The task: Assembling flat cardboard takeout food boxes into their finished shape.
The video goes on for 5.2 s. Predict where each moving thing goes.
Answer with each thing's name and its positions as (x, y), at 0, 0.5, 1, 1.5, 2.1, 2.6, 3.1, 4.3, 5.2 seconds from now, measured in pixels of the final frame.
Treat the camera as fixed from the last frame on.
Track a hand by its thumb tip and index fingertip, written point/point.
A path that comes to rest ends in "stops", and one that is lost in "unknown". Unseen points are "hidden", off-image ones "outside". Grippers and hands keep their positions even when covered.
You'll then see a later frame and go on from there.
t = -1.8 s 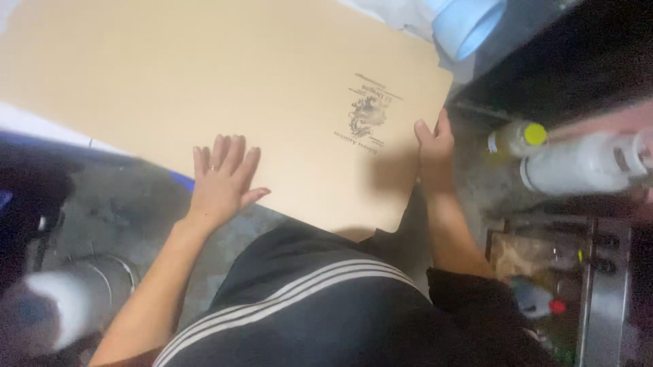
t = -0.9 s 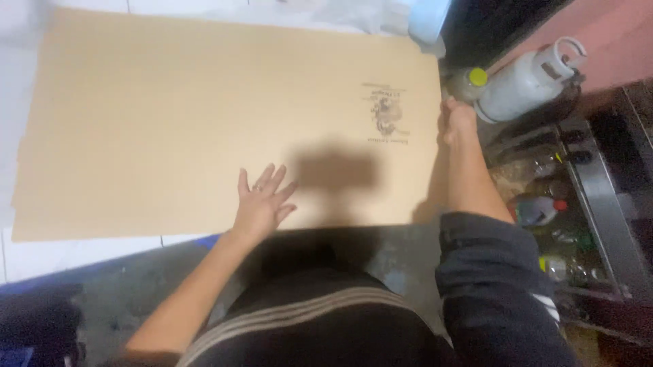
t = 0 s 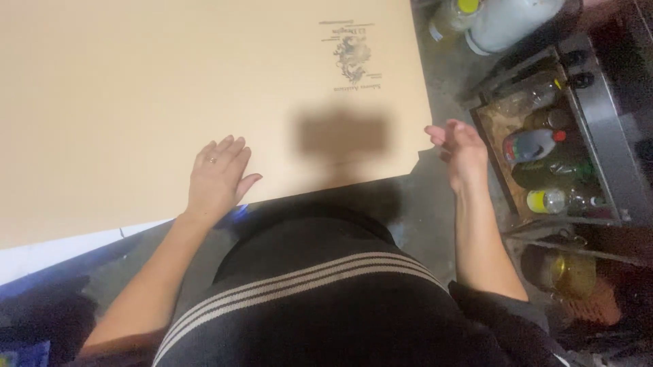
brown cardboard takeout box with dragon logo: (189, 92) (191, 88) (183, 87) (207, 91) (257, 77) outside (430, 158) (395, 244) (327, 251)
left hand: (259, 177)/(247, 152) (258, 176)/(248, 148) (257, 181)/(248, 153) (262, 181)/(250, 159) (128, 167)/(156, 143) (136, 144)/(171, 120) (285, 168)/(275, 174) (298, 157)/(304, 156) (285, 247)/(294, 238)
right hand: (459, 125)/(448, 124) (466, 124)/(452, 126) (460, 118)/(452, 120) (446, 117)/(442, 115) (463, 174)/(459, 148) (464, 167)/(460, 152) unknown

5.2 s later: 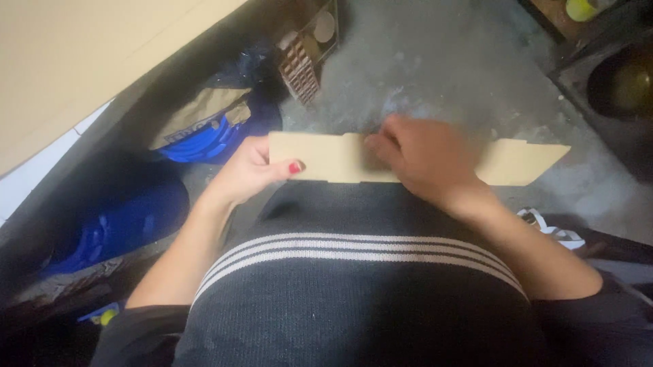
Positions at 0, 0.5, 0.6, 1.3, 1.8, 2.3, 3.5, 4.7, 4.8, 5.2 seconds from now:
brown cardboard takeout box with dragon logo: (352, 161) (360, 156) (366, 155) (375, 155) (389, 128) (354, 147) (374, 162) (374, 114) (374, 117) (381, 110)
left hand: (297, 160)/(305, 152) (301, 153)/(317, 154) (293, 149)/(315, 159) (259, 147)/(264, 135) (231, 120)/(235, 123) (232, 119)/(240, 119) (268, 125)/(266, 102) (292, 181)/(288, 184) (291, 180)/(289, 181) (290, 175)/(288, 177)
right hand: (366, 143)/(388, 144) (370, 155)/(391, 164) (402, 148)/(411, 131) (466, 133)/(472, 131) (540, 157)/(530, 124) (486, 139)/(480, 134) (499, 173)/(511, 135) (442, 208)/(443, 171) (441, 211)/(441, 172) (438, 219)/(434, 181)

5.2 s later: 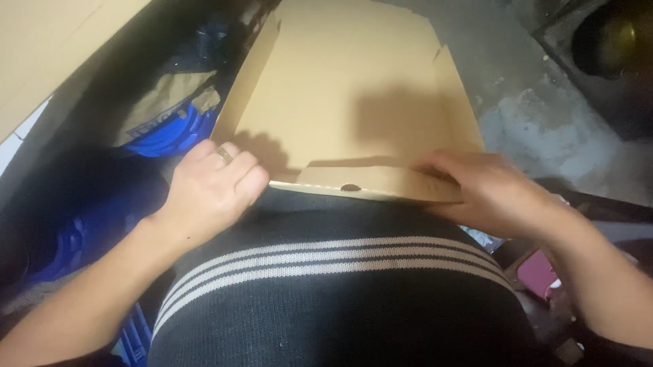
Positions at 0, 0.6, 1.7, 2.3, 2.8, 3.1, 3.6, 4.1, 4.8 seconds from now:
brown cardboard takeout box with dragon logo: (349, 97) (356, 107) (374, 112) (465, 15) outside outside outside (381, 28) (339, 38)
left hand: (255, 180)/(252, 183) (268, 185)/(257, 180) (252, 45)/(281, 70) outside unknown
right hand: (421, 209)/(415, 168) (428, 223)/(407, 195) (427, 239)/(409, 223) outside outside outside outside outside outside

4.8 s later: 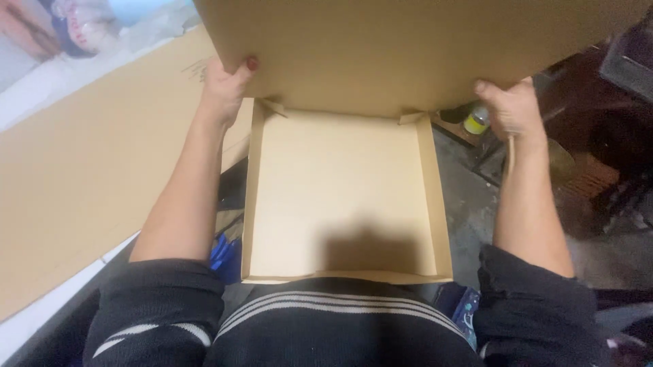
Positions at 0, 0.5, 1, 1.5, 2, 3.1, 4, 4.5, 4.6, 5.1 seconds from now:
brown cardboard takeout box with dragon logo: (352, 133) (296, 134) (285, 151) (281, 155) (283, 154) (287, 148) (288, 153) (309, 158) (314, 162) (324, 141)
left hand: (254, 61)/(259, 56) (185, 118)/(183, 92) (196, 136)/(177, 127) (120, 134)/(122, 84) (111, 76)/(94, 37) (65, 92)/(28, 76) (70, 106)/(51, 99) (138, 174)/(153, 181) (175, 182)/(190, 190) (258, 230)/(258, 222)
right hand: (477, 89)/(488, 63) (401, 63)/(400, 42) (341, 80)/(346, 63) (331, 78)/(338, 48) (326, 81)/(328, 53) (370, 20)/outside outside (432, 70)/(434, 76) (445, 92)/(442, 98) (414, 160)/(419, 155)

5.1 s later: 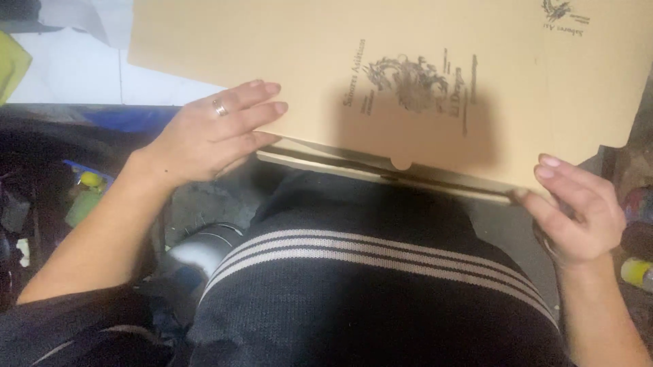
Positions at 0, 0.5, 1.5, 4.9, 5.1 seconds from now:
brown cardboard takeout box with dragon logo: (418, 87) (401, 51) (572, 8) hidden hidden
left hand: (268, 139)/(269, 131) (284, 163)/(298, 147) (324, 64)/(338, 46) (584, 84)/(595, 95) (603, 68)/(594, 71)
right hand: (512, 191)/(524, 192) (545, 119)/(547, 98) (561, 211)/(574, 178) unknown

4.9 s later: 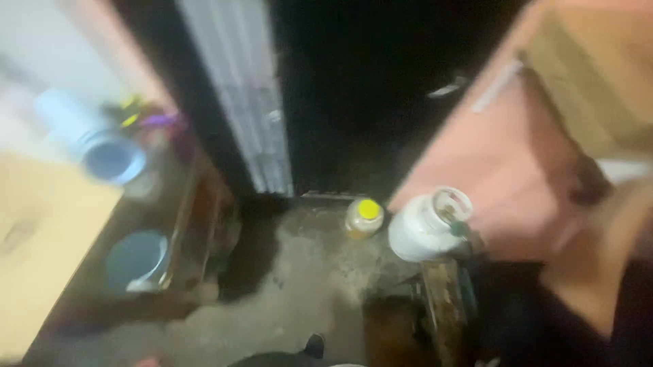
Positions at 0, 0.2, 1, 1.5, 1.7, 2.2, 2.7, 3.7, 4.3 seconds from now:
brown cardboard box blank with dragon logo: (41, 234) (41, 234) (41, 234) (41, 234) outside outside outside (92, 171) (56, 335)
left hand: (159, 344)/(164, 357) (150, 343)/(166, 336) (22, 357)/(25, 341) (25, 246)/(23, 197) (24, 254)/(23, 203) (25, 253)/(32, 221) outside outside/(17, 197) (37, 208)/(62, 200)

